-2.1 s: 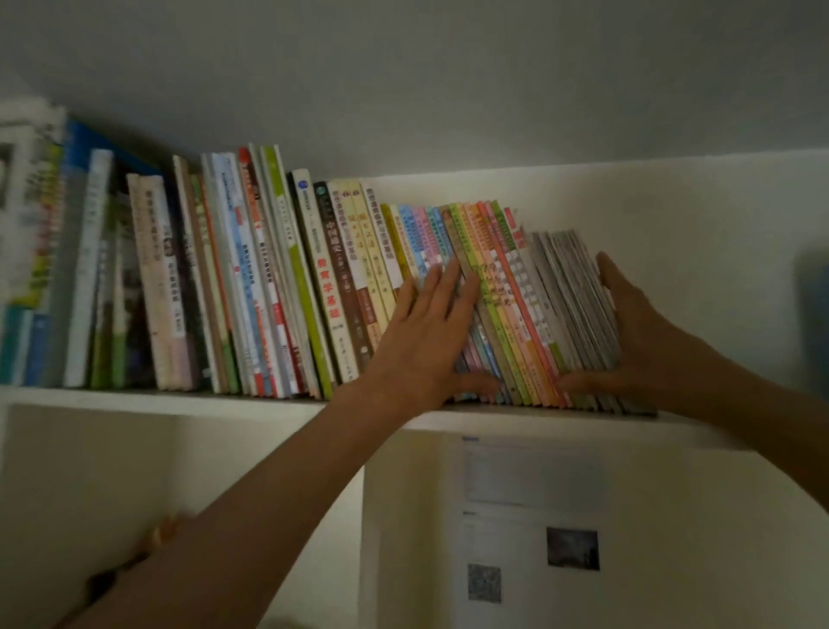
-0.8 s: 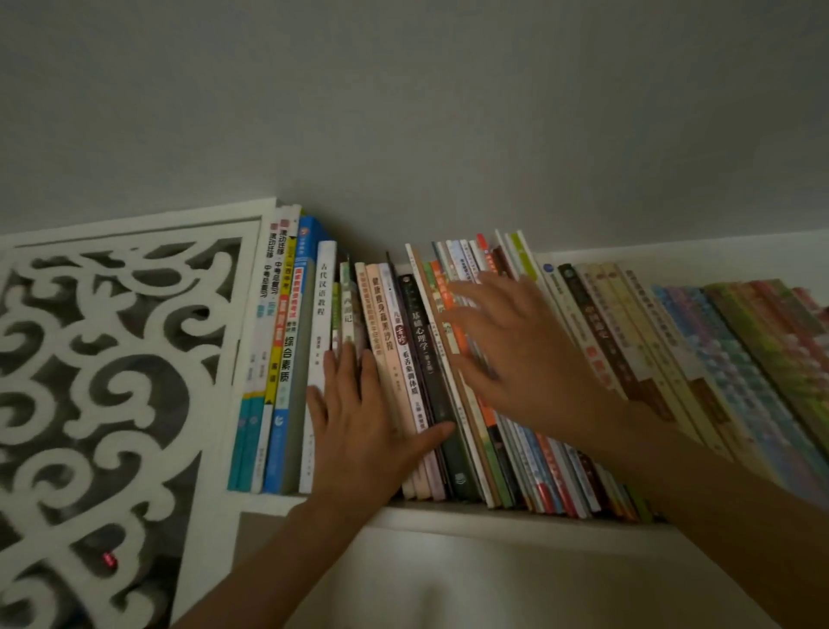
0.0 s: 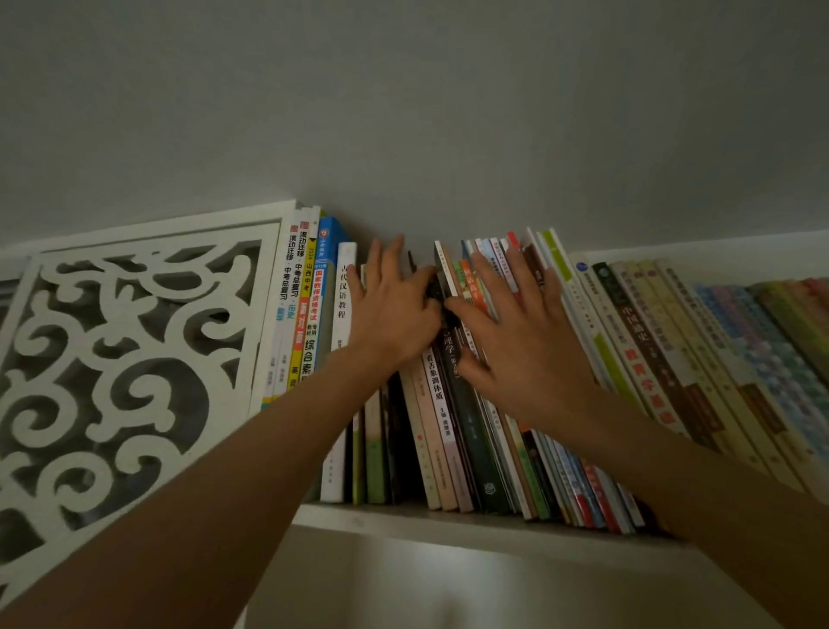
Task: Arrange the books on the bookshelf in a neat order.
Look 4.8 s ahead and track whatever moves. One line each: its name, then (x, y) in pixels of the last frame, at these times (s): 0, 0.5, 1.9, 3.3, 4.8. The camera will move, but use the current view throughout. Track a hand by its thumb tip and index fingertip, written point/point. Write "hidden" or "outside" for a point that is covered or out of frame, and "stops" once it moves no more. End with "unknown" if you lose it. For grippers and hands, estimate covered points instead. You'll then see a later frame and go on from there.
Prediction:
green textbook with orange flower and black spine: (466, 402) (449, 379) (445, 355) outside (753, 343)
group of cream and brown textbooks: (693, 370) (693, 370) (693, 370) (750, 391) (757, 381)
group of blue and purple thin books: (771, 370) (771, 370) (771, 370) outside outside
group of orange, red and green thin books: (800, 324) (800, 324) (800, 324) outside outside
left hand: (433, 292)/(435, 251) (399, 269)/(409, 247) (470, 389)/(427, 320) (735, 248)/(743, 158) (743, 372)/(696, 270)
right hand: (460, 346)/(454, 300) (465, 327)/(455, 301) (713, 400)/(708, 367) (678, 358)/(696, 275) (693, 340)/(703, 275)

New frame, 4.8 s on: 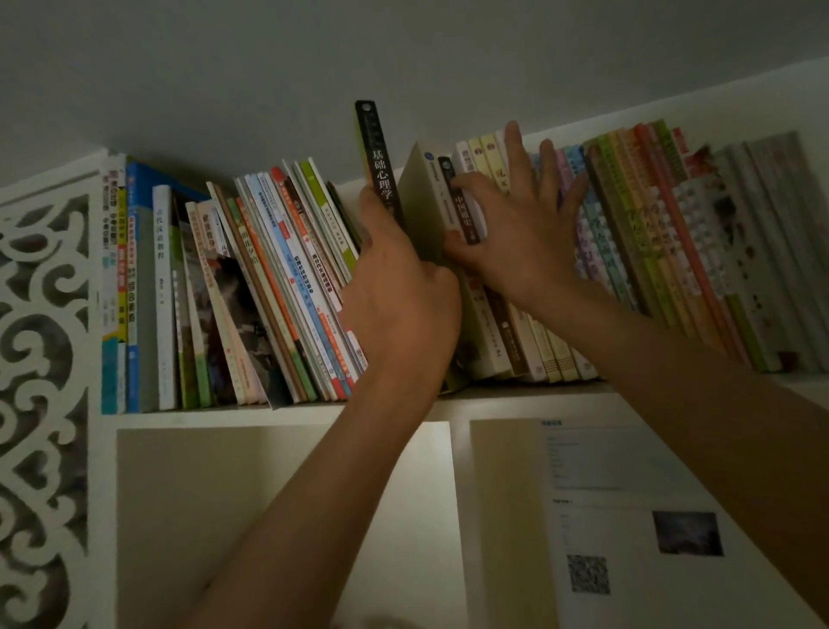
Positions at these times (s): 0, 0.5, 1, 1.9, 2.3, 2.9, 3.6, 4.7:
green textbook with orange flower and black spine: (395, 233) (391, 252) (393, 287) (347, 264) (367, 288) (405, 274) (387, 263) (407, 284)
group of cream and brown textbooks: (499, 266) (506, 266) (511, 262) (530, 261) (507, 266) (495, 263) (470, 266) (479, 267)
group of blue and purple thin books: (598, 246) (601, 247) (608, 245) (628, 243) (614, 245) (604, 251) (594, 259) (610, 258)
group of orange, red and green thin books: (674, 246) (673, 242) (683, 240) (707, 238) (709, 244) (686, 247) (739, 220) (739, 220)
left hand: (420, 259)/(372, 173) (395, 244)/(369, 183) (372, 288)/(386, 226) (478, 374)/(466, 364) (351, 253)/(266, 204) (392, 246)/(371, 200) (398, 284)/(343, 198) (440, 307)/(394, 241)
right hand: (442, 236)/(455, 173) (450, 234)/(462, 170) (458, 228)/(468, 169) (478, 225)/(493, 164) (453, 234)/(461, 174) (442, 230)/(452, 176) (417, 262)/(436, 176) (429, 240)/(445, 173)

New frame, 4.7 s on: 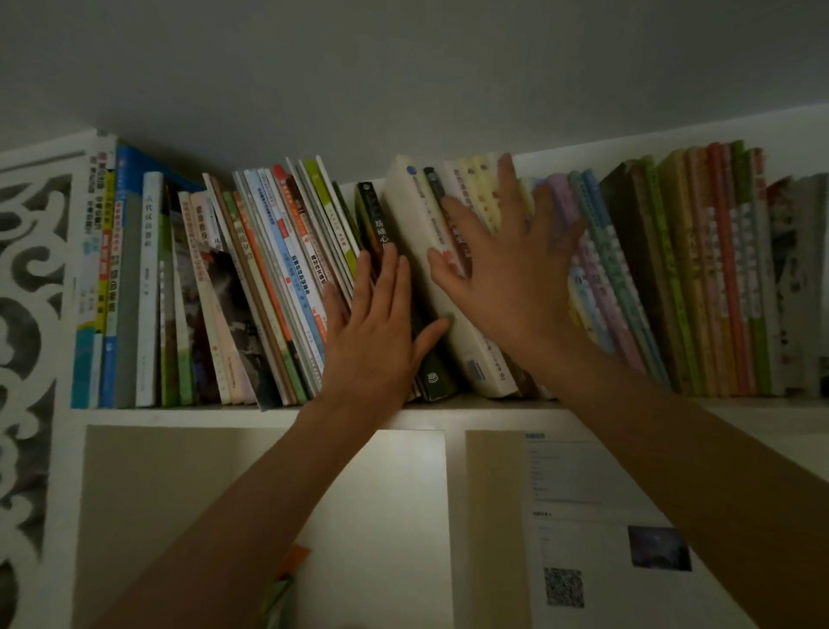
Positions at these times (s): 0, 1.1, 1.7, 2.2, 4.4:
green textbook with orange flower and black spine: (408, 292) (377, 273) stops
stack of thin grey-spined booklets: (803, 285) (803, 285) outside outside hidden
group of cream and brown textbooks: (479, 279) (531, 283) (531, 283) (531, 283) (453, 271)
group of blue and purple thin books: (602, 279) (547, 289) stops
left hand: (440, 316)/(397, 247) outside outside outside (554, 378)/(475, 243)
right hand: (431, 249)/(450, 185) outside outside outside unknown

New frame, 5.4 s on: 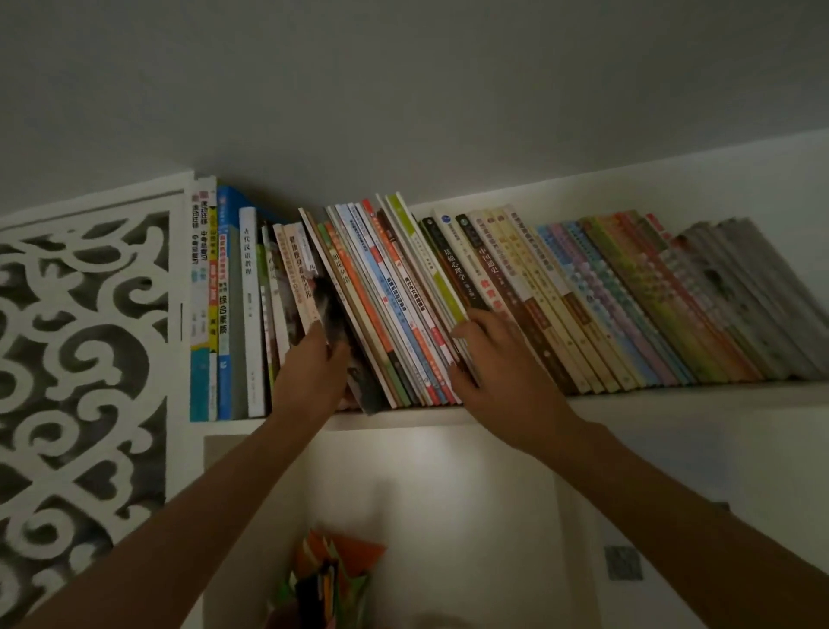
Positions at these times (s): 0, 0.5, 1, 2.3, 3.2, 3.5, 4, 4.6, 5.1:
stack of thin grey-spined booklets: (758, 301) (758, 301) hidden (732, 305) hidden hidden hidden hidden hidden
thin picture book with dark moon cover: (347, 344) (420, 308) outside outside hidden hidden hidden hidden hidden
left hand: (344, 334)/(346, 330) (367, 328)/(388, 301) (804, 255)/(806, 228) (672, 345)/(690, 339) (286, 385)/(281, 368) (294, 333)/(291, 327) (350, 329)/(303, 298) (338, 335)/(294, 293) (364, 342)/(341, 309)
right hand: (451, 360)/(452, 333) (490, 314)/(482, 327) outside/(823, 279) (793, 314)/(746, 307) (385, 374)/(390, 361) (366, 373)/(399, 359) (368, 385)/(368, 385) (373, 366)/(380, 371) (368, 336)/(400, 310)

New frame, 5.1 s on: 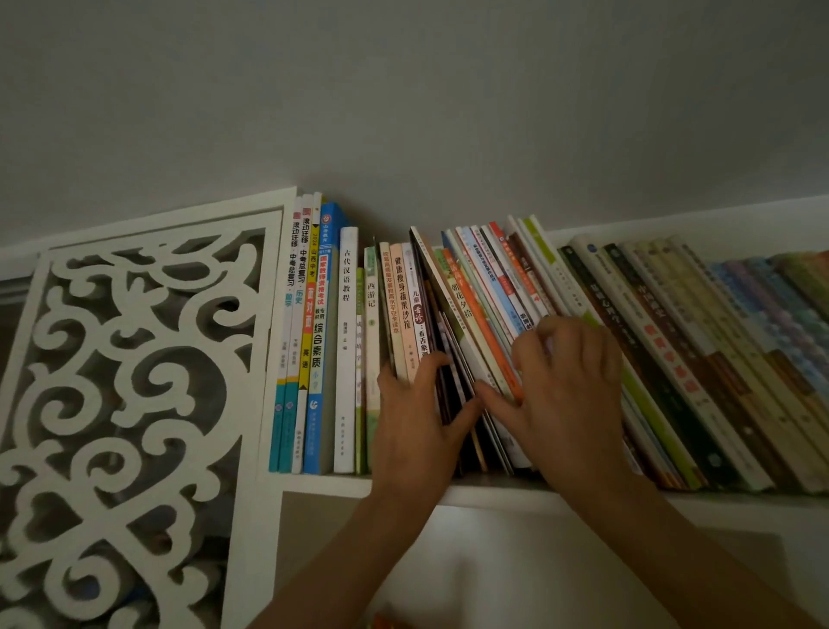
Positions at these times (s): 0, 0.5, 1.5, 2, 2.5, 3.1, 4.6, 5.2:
bunch of orange book and thin picture books: (466, 389) (466, 389) (466, 389) (466, 389) (445, 351) (458, 359) (561, 300) outside
left hand: (483, 392)/(453, 349) (462, 370)/(438, 367) (439, 369)/(435, 340) (442, 389)/(384, 318) (428, 391)/(375, 327) (425, 379)/(388, 331) (452, 329)/(430, 322) outside
right hand: (487, 384)/(530, 355) (483, 392)/(522, 360) (474, 383)/(501, 366) (442, 405)/(475, 394) (453, 403)/(486, 392) (481, 377)/(470, 379) (553, 337)/(561, 314) outside

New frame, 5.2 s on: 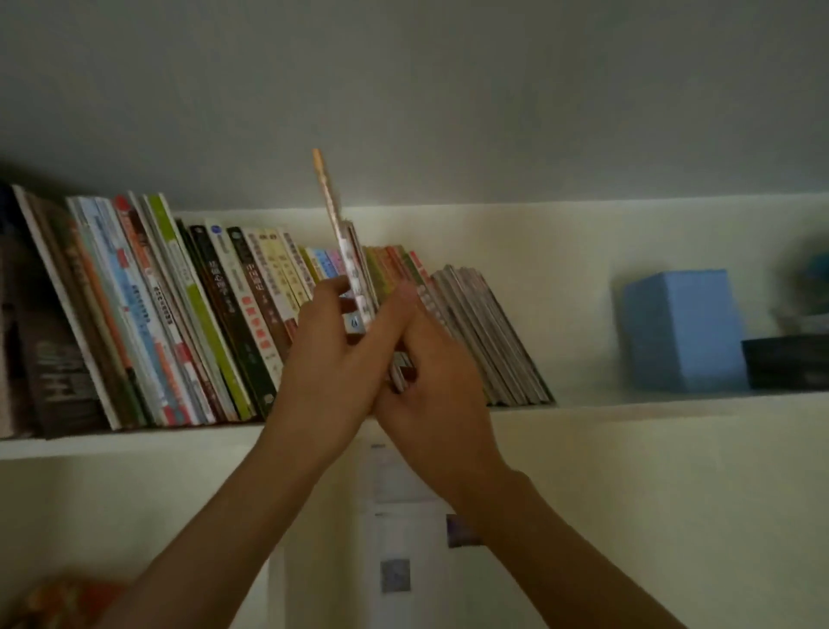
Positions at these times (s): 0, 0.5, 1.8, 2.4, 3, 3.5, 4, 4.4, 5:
stack of thin grey-spined booklets: (495, 337) (486, 324) (503, 313) (526, 355) hidden hidden hidden hidden hidden
bunch of orange book and thin picture books: (356, 279) (431, 320) (480, 329) (436, 290) hidden hidden hidden hidden hidden
left hand: (407, 277)/(393, 272) (381, 303)/(399, 336) (482, 354)/(420, 279) (298, 358)/(300, 338) outside (38, 333)/(23, 315) (43, 342)/outside outside outside
right hand: (353, 354)/(362, 308) (471, 348)/(509, 302) (482, 328)/(497, 310) (417, 321)/(440, 277) (28, 353)/(68, 349) (71, 332)/(102, 309) (55, 341)/(85, 326) outside/(23, 262) (62, 348)/(46, 284)

